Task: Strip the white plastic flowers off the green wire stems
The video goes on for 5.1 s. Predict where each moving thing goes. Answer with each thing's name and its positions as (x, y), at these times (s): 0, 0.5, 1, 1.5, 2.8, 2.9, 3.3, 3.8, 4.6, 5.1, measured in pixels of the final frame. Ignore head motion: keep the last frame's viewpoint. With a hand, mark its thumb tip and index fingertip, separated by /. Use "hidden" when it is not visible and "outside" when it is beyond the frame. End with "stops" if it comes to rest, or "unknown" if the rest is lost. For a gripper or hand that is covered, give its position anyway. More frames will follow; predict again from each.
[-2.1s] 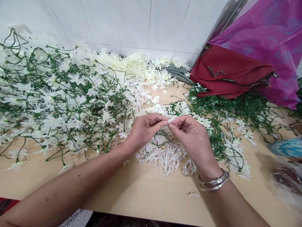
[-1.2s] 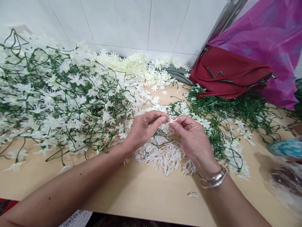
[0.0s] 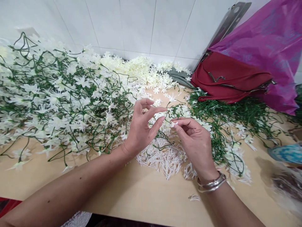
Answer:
white plastic flower: (172, 125) (167, 131) (171, 131) (199, 120) (168, 130) (167, 129) (168, 128) (168, 128) (80, 70) hidden
green wire stem: (159, 145) (160, 138) (157, 138) (159, 136) (159, 142) (159, 141) (160, 142) (160, 140) (158, 138) (158, 138)
left hand: (164, 119)/(168, 111) (170, 124)/(172, 125) (167, 118)/(168, 120) (167, 122)/(170, 121) (166, 129)/(165, 131) (166, 129)/(165, 131) (167, 128)/(166, 131) (166, 128)/(166, 132) (105, 83)/(83, 49) (151, 108)/(156, 95)
right hand: (173, 124)/(173, 125) (167, 130)/(165, 132) (170, 130)/(170, 130) (194, 121)/(197, 118) (166, 128)/(168, 130) (165, 128)/(167, 131) (166, 127)/(168, 130) (167, 127)/(169, 129) (174, 122)/(174, 121) (171, 123)/(171, 125)

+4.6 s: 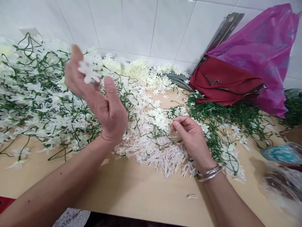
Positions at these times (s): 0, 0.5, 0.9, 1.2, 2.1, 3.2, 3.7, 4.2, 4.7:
white plastic flower: hidden hidden hidden hidden (176, 128) (174, 127) (172, 125) (176, 134) (179, 140)
left hand: (111, 84)/(93, 52) (152, 108)/(157, 96) (158, 120)/(158, 122) (153, 126)/(155, 127) (159, 122)/(160, 122) (170, 127)/(175, 126) (169, 129)/(172, 128) (167, 135)/(174, 131) (174, 113)/(181, 110)
right hand: (173, 122)/(173, 121) (171, 124)/(171, 126) (170, 130)/(169, 130) (165, 154)/(163, 156) (171, 132)/(174, 127) (175, 131)/(174, 131) (174, 129)/(172, 131) (177, 136)/(179, 137) (179, 145)/(178, 145)

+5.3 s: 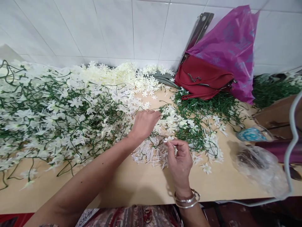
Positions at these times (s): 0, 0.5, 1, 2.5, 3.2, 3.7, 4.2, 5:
green wire stem: (156, 139) (155, 140) (154, 148) hidden hidden hidden hidden hidden
white plastic flower: (169, 139) (170, 140) (167, 142) (161, 142) (160, 139) (160, 140) (160, 141) (161, 144)
left hand: (160, 116)/(161, 117) (152, 132)/(153, 126) (157, 142)/(160, 139) (157, 143)/(159, 142) (157, 140)/(154, 140) (155, 143)/(157, 144) (158, 145)/(157, 146) (156, 146)/(156, 146)
right hand: (169, 143)/(170, 144) (172, 142)/(172, 142) (167, 144)/(170, 144) (161, 144)/(165, 140) (161, 143)/(163, 144) (160, 144)/(162, 146) (160, 144)/(164, 144) (163, 147)/(162, 147)

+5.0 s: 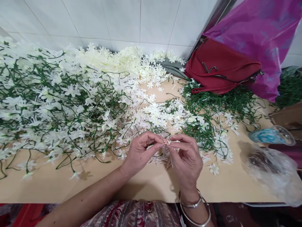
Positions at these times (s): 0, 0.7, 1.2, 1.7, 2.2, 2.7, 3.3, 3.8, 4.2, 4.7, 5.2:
green wire stem: hidden hidden hidden hidden hidden hidden hidden hidden (157, 132) (157, 132) (160, 157)
white plastic flower: (168, 143) (167, 144) (167, 142) (167, 144) (169, 146) (168, 143) (168, 142) (171, 143) (179, 140) (173, 141) (167, 146)
left hand: (163, 144)/(163, 144) (165, 144)/(167, 141) (164, 143)/(167, 140) (163, 142)/(167, 141) (166, 148)/(168, 145) (165, 147)/(168, 145) (164, 145)/(166, 139) (166, 147)/(168, 147) (153, 140)/(156, 123) (146, 145)/(146, 145) (158, 144)/(160, 142)
right hand: (170, 145)/(169, 146) (169, 146)/(168, 150) (168, 145)/(171, 147) (166, 145)/(173, 151) (168, 144)/(169, 146) (170, 144)/(169, 145) (171, 143)/(175, 145) (171, 141)/(170, 141) (176, 139)/(179, 139) (171, 141)/(172, 140) (167, 145)/(168, 143)

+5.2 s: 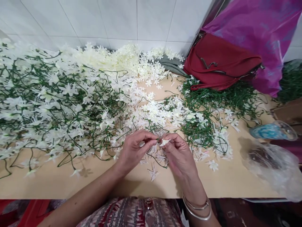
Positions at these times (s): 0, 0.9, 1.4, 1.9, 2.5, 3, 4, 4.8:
green wire stem: (158, 153) (150, 155) (149, 154) (149, 152) stops
white plastic flower: (164, 143) (156, 144) (154, 142) (157, 140) stops
left hand: (156, 141)/(158, 139) (154, 143)/(154, 146) (153, 142)/(153, 145) (153, 141)/(154, 141) (153, 141)/(154, 143) (151, 140)/(152, 143) stops
right hand: (165, 142)/(165, 140) (156, 144)/(158, 144) (154, 139)/(156, 141) (157, 139)/(157, 138) (154, 137)/(155, 140) stops

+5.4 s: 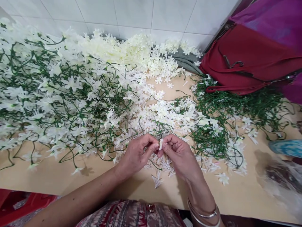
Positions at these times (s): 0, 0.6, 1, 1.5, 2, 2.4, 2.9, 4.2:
green wire stem: (155, 158) (157, 155) (166, 132) (167, 135) (167, 134) (161, 136) (163, 130) (159, 127)
left hand: (158, 144)/(157, 149) (156, 141)/(157, 142) (156, 145)/(159, 142) (155, 143)/(160, 140) (154, 143)/(160, 141) (159, 147)/(164, 143) (153, 141)/(155, 140) (153, 139)/(157, 135)
right hand: (159, 142)/(162, 146) (171, 140)/(167, 139) (188, 135)/(190, 135) (182, 133)/(180, 134) (184, 132)/(184, 134) (166, 144)/(164, 145) (180, 134)/(176, 130) (157, 140)/(163, 136)

